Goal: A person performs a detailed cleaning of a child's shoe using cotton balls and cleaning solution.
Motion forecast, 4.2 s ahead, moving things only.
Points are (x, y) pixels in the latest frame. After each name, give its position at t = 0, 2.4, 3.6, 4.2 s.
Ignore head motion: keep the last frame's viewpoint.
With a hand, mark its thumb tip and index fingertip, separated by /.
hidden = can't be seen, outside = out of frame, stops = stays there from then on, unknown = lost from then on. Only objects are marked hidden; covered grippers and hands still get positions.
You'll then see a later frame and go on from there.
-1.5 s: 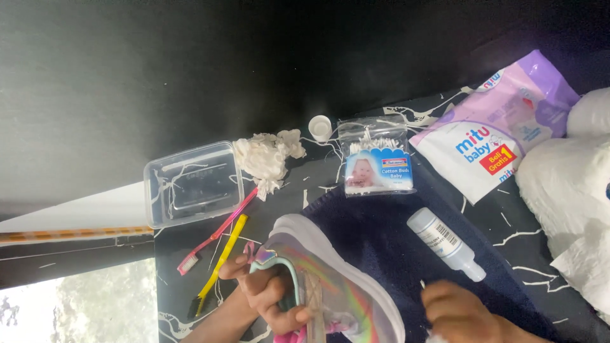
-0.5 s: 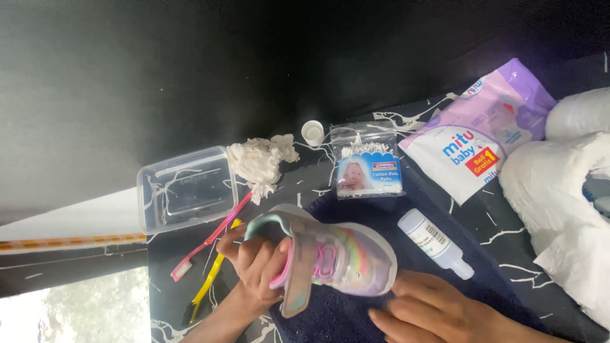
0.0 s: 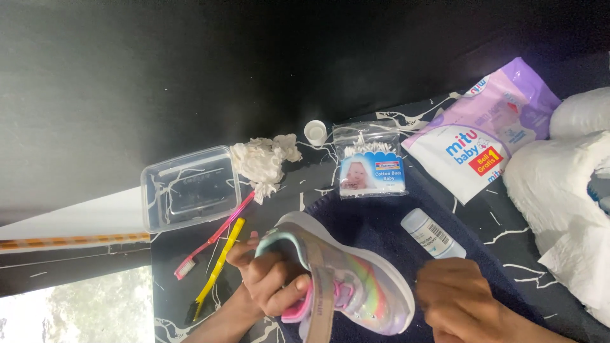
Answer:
child's pastel unicorn sneaker: (335, 281) (349, 241) (348, 230) (351, 230)
small translucent bottle of cleaning solution: (435, 238) (435, 238) (514, 225) (509, 227)
left hand: (295, 276)/(306, 278) (341, 269)/(326, 249) (315, 251)/(330, 242) (331, 248)/(332, 235)

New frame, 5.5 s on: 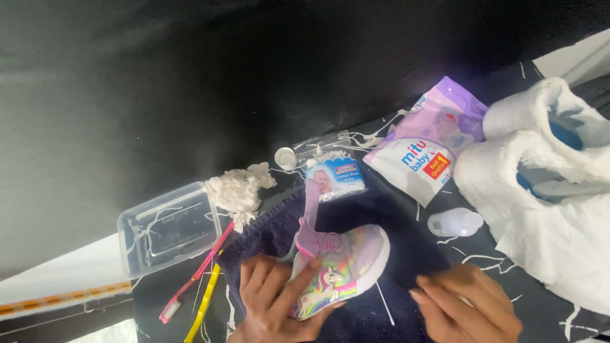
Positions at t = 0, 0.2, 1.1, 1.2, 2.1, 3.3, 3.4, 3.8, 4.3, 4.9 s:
child's pastel unicorn sneaker: (335, 269) (335, 273) (316, 266) (316, 262) (312, 238) (293, 224) (294, 226) (306, 227) (313, 230) (308, 230)
small white cotton wad: hidden hidden (376, 280) (373, 266) (350, 256) hidden hidden (346, 289) (356, 284) (373, 278)
left hand: (338, 303)/(316, 263) (337, 304)/(316, 268) (275, 309)/(288, 237) (278, 294)/(289, 233) (310, 286)/(295, 225) (308, 288)/(276, 223) (309, 290)/(281, 227) (316, 287)/(291, 231) (322, 286)/(302, 239) (324, 298)/(294, 236)
right hand: (413, 285)/(420, 280) (368, 300)/(392, 280) (396, 281)/(383, 266) (379, 277)/(379, 257) (354, 257)/(341, 251) (338, 313)/(337, 312) (333, 305)/(330, 300) (313, 282)/(326, 286) (315, 278)/(327, 287) (367, 252)/(384, 279)

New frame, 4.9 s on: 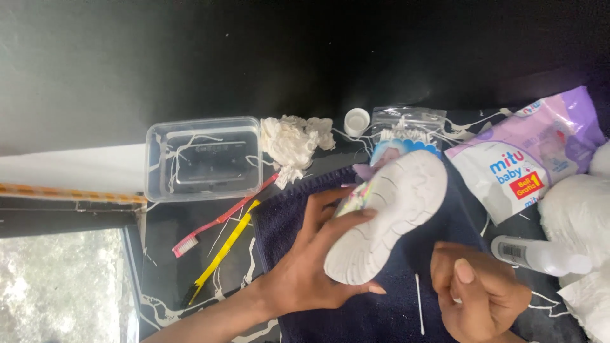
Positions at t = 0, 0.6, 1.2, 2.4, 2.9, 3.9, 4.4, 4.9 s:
child's pastel unicorn sneaker: (385, 217) (390, 222) (407, 251) (370, 255) (390, 235) (379, 224) (398, 242) (383, 230)
small translucent bottle of cleaning solution: (539, 255) (539, 255) (539, 255) (539, 255) (539, 255) (539, 255) (532, 252) (435, 258)
small white cotton wad: (455, 296) hidden hidden (443, 256) (451, 260) (602, 317) (545, 281) (507, 278)
left hand: (381, 296)/(370, 219) (387, 296)/(376, 222) (402, 311)/(386, 224) (341, 307)/(331, 309) (364, 273)/(361, 225) (348, 268)/(336, 209) (351, 252)/(366, 207) (384, 283)/(364, 206)
right hand: (462, 268)/(463, 301) (465, 261)/(455, 298) (505, 274)/(482, 305) (469, 267)/(409, 197) (424, 259)/(431, 223) (560, 280)/(588, 304) (500, 250)/(523, 232) (421, 264)/(447, 232)

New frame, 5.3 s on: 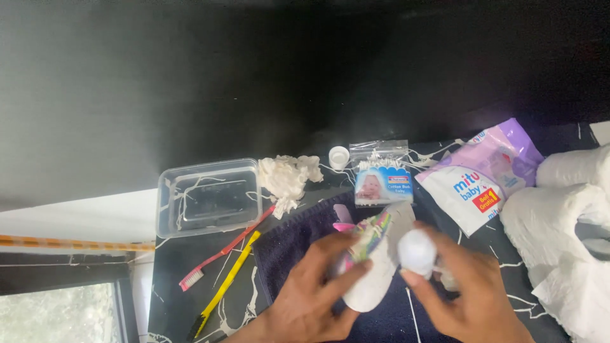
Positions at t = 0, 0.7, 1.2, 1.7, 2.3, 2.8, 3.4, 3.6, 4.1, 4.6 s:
child's pastel unicorn sneaker: (376, 252) (399, 266) (393, 251) (382, 255) (374, 250) (374, 249) (381, 252) stops
small translucent bottle of cleaning solution: (417, 252) (477, 262) (478, 265) (441, 270) (416, 265) (423, 268) (498, 241) (494, 246) (478, 290) (508, 255)
small white cotton wad: (444, 277) (495, 288) (498, 287) hidden hidden hidden (508, 266) (506, 271) (517, 329) (525, 284)
left hand: (365, 293)/(367, 264) (381, 326)/(400, 323) (373, 309)/(398, 307) (383, 327)/(377, 262) (382, 320)/(367, 257) (382, 317)/(368, 252) (387, 319)/(378, 258) stops
right hand: (408, 274)/(417, 234) (462, 286)/(475, 230) (459, 286)/(474, 235) (438, 268)/(440, 247) (402, 281)/(408, 251) (413, 272)/(414, 254) (485, 253)/(503, 236) (477, 257)/(504, 236) (502, 322)/(507, 275) (488, 263)/(502, 243)

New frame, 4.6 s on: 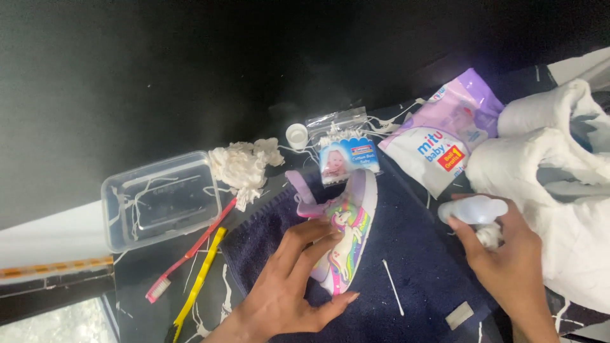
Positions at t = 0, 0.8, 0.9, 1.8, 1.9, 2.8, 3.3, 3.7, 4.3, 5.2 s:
child's pastel unicorn sneaker: (343, 232) (337, 226) (339, 225) (336, 226) (338, 226) (337, 222) (336, 221) (334, 224) (334, 225) (340, 223)
small white cotton wad: (489, 236) (352, 280) (331, 286) (392, 245) (381, 261) (334, 263) (337, 252) (327, 244) (322, 244) hidden
left hand: (357, 294)/(338, 237) (347, 292)/(313, 215) (339, 289)/(316, 215) (346, 285)/(322, 210) (346, 284)/(324, 209) (339, 282)/(322, 210) (340, 284)/(322, 210) (345, 283)/(322, 212) (349, 286)/(328, 210) (351, 282)/(327, 211)
right hand: (454, 221)/(465, 200) (340, 282)/(330, 271) (340, 294)/(331, 290) (389, 250)/(389, 228) (375, 262)/(372, 247) (333, 271)/(330, 264) (333, 258)/(328, 256) (336, 258)/(333, 256) (326, 247)/(325, 254) (342, 273)/(339, 271)

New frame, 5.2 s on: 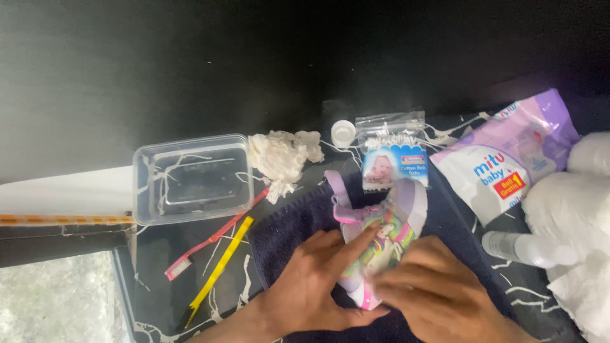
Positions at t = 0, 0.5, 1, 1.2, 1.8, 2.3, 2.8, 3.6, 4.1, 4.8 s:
child's pastel unicorn sneaker: (383, 241) (382, 242) (382, 247) (383, 247) (387, 239) (391, 245) (384, 243) (385, 243) (382, 243) (371, 245)
small white cotton wad: hidden hidden (521, 228) (476, 259) (386, 271) (386, 311) (417, 278) (448, 286) (415, 287) (365, 286)
left hand: (385, 307)/(373, 227) (383, 310)/(375, 226) (384, 314)/(374, 226) (391, 314)/(380, 233) (389, 328)/(394, 306) (380, 315)/(351, 298) (379, 313)/(357, 288) (377, 315)/(357, 285) (382, 323)/(353, 288) (363, 312)/(373, 240)
right hand: (383, 301)/(378, 295) (383, 305)/(373, 299) (513, 221)/(511, 214) (473, 253)/(473, 237) (389, 280)/(396, 274) (394, 312)/(390, 308) (419, 285)/(391, 256) (425, 287)/(419, 253) (410, 283)/(397, 264) (387, 309)/(374, 296)

